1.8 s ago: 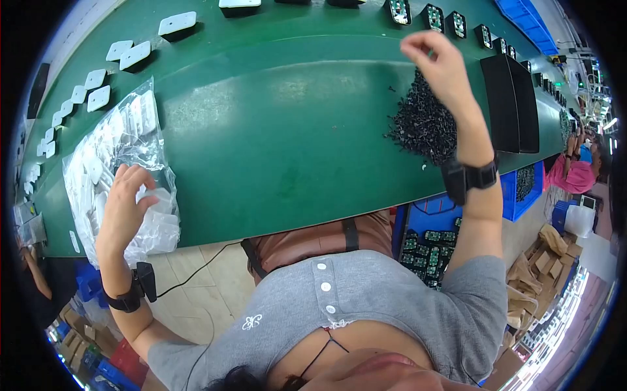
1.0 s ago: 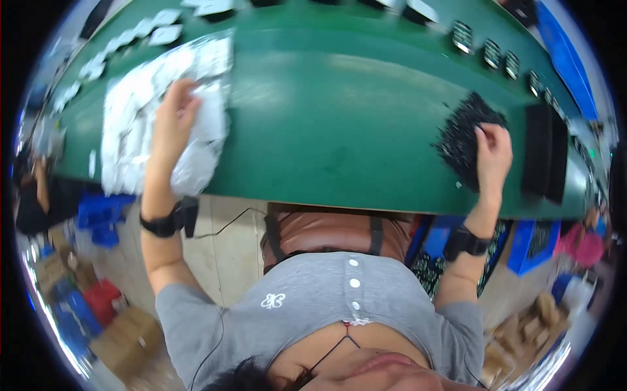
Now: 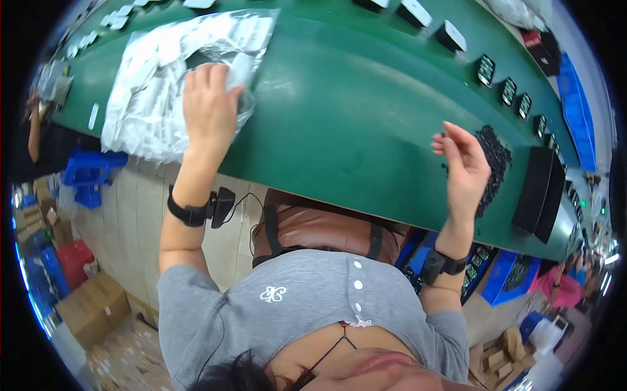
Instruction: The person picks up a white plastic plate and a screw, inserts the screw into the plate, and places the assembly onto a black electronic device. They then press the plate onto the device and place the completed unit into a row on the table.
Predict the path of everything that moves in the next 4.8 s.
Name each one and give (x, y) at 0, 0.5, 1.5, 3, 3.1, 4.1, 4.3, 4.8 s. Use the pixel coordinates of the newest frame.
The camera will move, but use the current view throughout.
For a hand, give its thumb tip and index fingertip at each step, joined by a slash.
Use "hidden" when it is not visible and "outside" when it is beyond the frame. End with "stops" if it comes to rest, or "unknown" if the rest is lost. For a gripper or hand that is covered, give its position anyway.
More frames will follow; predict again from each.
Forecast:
white plastic plate: hidden (404, 143) (402, 139) (364, 122) (366, 117) hidden hidden (370, 136)
black electronic device: (485, 69) (485, 69) (485, 69) (434, 118) (431, 124) (381, 128) stops
small black screw: (444, 135) (428, 138) (389, 146) (358, 116) (358, 116) hidden hidden hidden
left hand: (238, 81)/(229, 70) (391, 153)/(399, 145) (388, 150)/(387, 144) (358, 137)/(361, 98) (356, 137)/(360, 99) (342, 136)/(370, 121) (349, 140)/(372, 120) (340, 123)/(373, 111)
right hand: (447, 137)/(446, 123) (404, 148)/(411, 132) (393, 147)/(399, 148) (438, 111)/(450, 94) (433, 125)/(446, 106) (393, 143)/(388, 118) (394, 144)/(388, 119) (395, 136)/(391, 111)

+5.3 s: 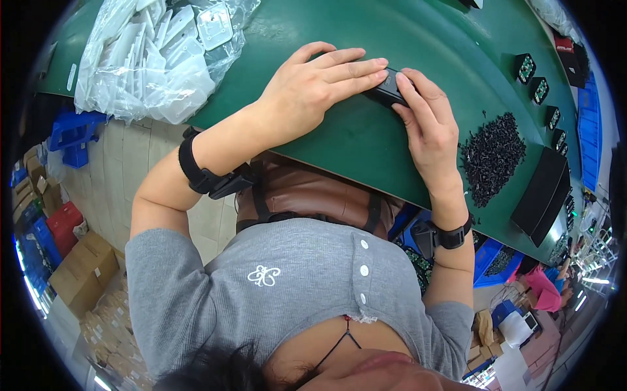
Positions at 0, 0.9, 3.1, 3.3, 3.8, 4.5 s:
white plastic plate: (440, 66) (516, 40) (500, 11) stops
white plastic plate: (215, 25) (213, 28) (388, 76) (426, 113) (393, 99) (414, 113)
black electronic device: (388, 88) (514, 37) (493, 11) stops
small black screw: hidden hidden (471, 114) (431, 114) (397, 106) (402, 115)
left hand: (335, 82)/(380, 71) (214, 35)/(205, 13) (354, 73)/(378, 42) (411, 116)/(427, 105) (382, 103)/(395, 95) (395, 118)/(397, 112)
right hand: (401, 103)/(400, 77) (511, 39)/(518, 29) (485, 117)/(481, 122) (442, 116)/(444, 122) (410, 109)/(409, 109) (409, 123)/(414, 124)

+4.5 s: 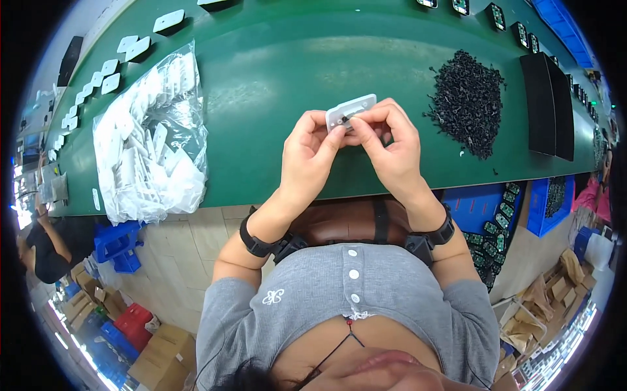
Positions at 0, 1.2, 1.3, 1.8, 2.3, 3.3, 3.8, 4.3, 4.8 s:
white plastic plate: (351, 112) (306, 124) (304, 125) (322, 111) (318, 124) (336, 91) outside outside outside
white plastic plate: hidden hidden hidden hidden hidden hidden hidden (164, 139) (219, 96)
black electronic device: (427, 2) hidden hidden (393, 84) (323, 111) (326, 80) outside outside outside
small black screw: (345, 119) (304, 117) (303, 118) (323, 106) hidden hidden hidden hidden hidden
left hand: (340, 126)/(341, 120) (306, 93)/(312, 91) (291, 103)/(293, 96) (315, 130)/(309, 94) (290, 128)/(306, 95) (327, 108)/(319, 94) (176, 144)/(164, 119) (170, 143)/(157, 128) (197, 92)/(200, 95)
right hand: (354, 122)/(359, 121) outside outside (390, 89)/(404, 68) (349, 117)/(330, 91) (329, 99)/(328, 54) (432, 1)/outside outside outside

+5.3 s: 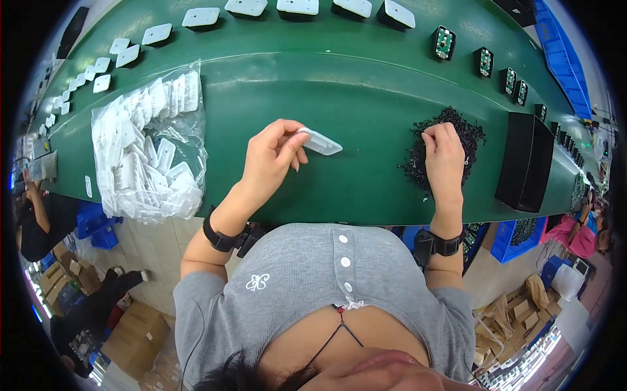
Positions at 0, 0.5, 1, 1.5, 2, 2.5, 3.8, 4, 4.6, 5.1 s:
white plastic plate: (318, 142) (338, 124) (370, 121) (375, 132) (327, 119) (321, 123) (301, 109) (306, 119) hidden hidden
black electronic device: (350, 11) (350, 11) (350, 11) (350, 11) (350, 11) (350, 11) (373, 79) (374, 92) (304, 122) (311, 120)
small black screw: hidden hidden hidden (381, 131) (322, 125) hidden (302, 107) (309, 118) hidden hidden
left hand: (304, 133)/(304, 133) (323, 118)/(321, 123) (357, 119)/(361, 111) (373, 139)/(381, 129) (312, 128)/(314, 125) (314, 132)/(307, 132) (298, 132)/(288, 98) (294, 132)/(296, 102) (274, 134)/(291, 108) (296, 141)/(294, 109)
right hand: (426, 133)/(431, 131) (436, 132)/(441, 132) (422, 126)/(425, 120) (387, 132)/(388, 124) (329, 129)/(336, 126) (327, 124)/(341, 115) (376, 74)/(389, 52) (380, 102)/(386, 80) (322, 130)/(309, 105) (320, 131)/(311, 104)

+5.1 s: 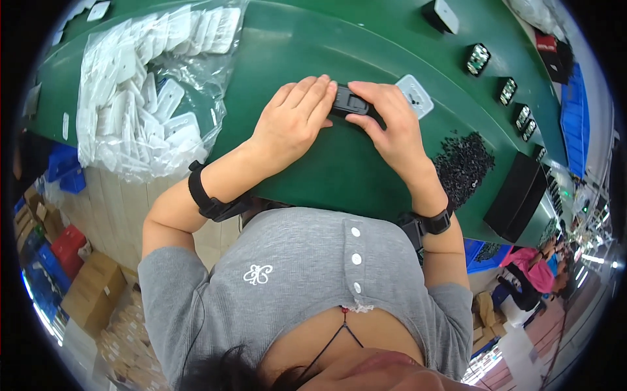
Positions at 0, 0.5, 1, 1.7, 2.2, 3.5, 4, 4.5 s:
white plastic plate: hidden (373, 68) outside outside stops
white plastic plate: (168, 100) (168, 100) (168, 100) (168, 100) (168, 94) (366, 116) (371, 119) (375, 119)
black electronic device: (349, 102) (369, 56) outside outside stops
left hand: (323, 118)/(335, 85) (346, 85)/(348, 68) (299, 315)/(341, 334) (192, 238)/(206, 252) (170, 106)/(159, 81) (357, 115)/(368, 110) (357, 120)/(363, 109) (361, 128)/(364, 125)
right hand: (353, 116)/(355, 86) (376, 70)/(389, 34) outside (448, 59)/(450, 48) (437, 110)/(440, 104) (377, 123)/(375, 121) (382, 133)/(386, 132) (378, 128)/(381, 133)

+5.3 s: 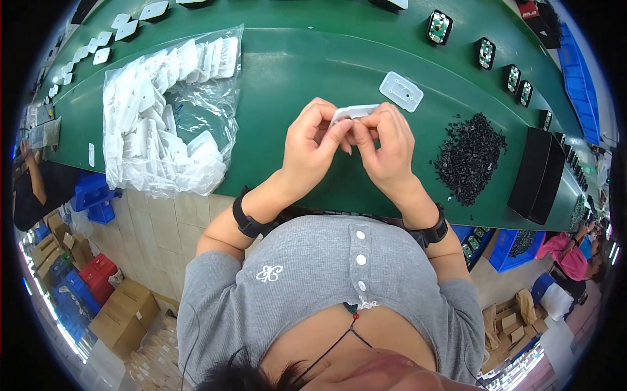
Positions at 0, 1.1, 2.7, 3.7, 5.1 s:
white plastic plate: (355, 113) (330, 94) hidden (442, 19) hidden
black electronic device: (439, 26) (445, 35) (346, 90) (442, 22) hidden
left hand: (347, 122)/(345, 123) (332, 76)/(329, 68) (325, 110)/(323, 82) (156, 103)/(144, 92) (330, 119)/(334, 111)
right hand: (351, 126)/(367, 123) (429, 17)/(442, 12) (348, 94)/(331, 76) (443, 14)/(437, 0) (459, 122)/(464, 116)

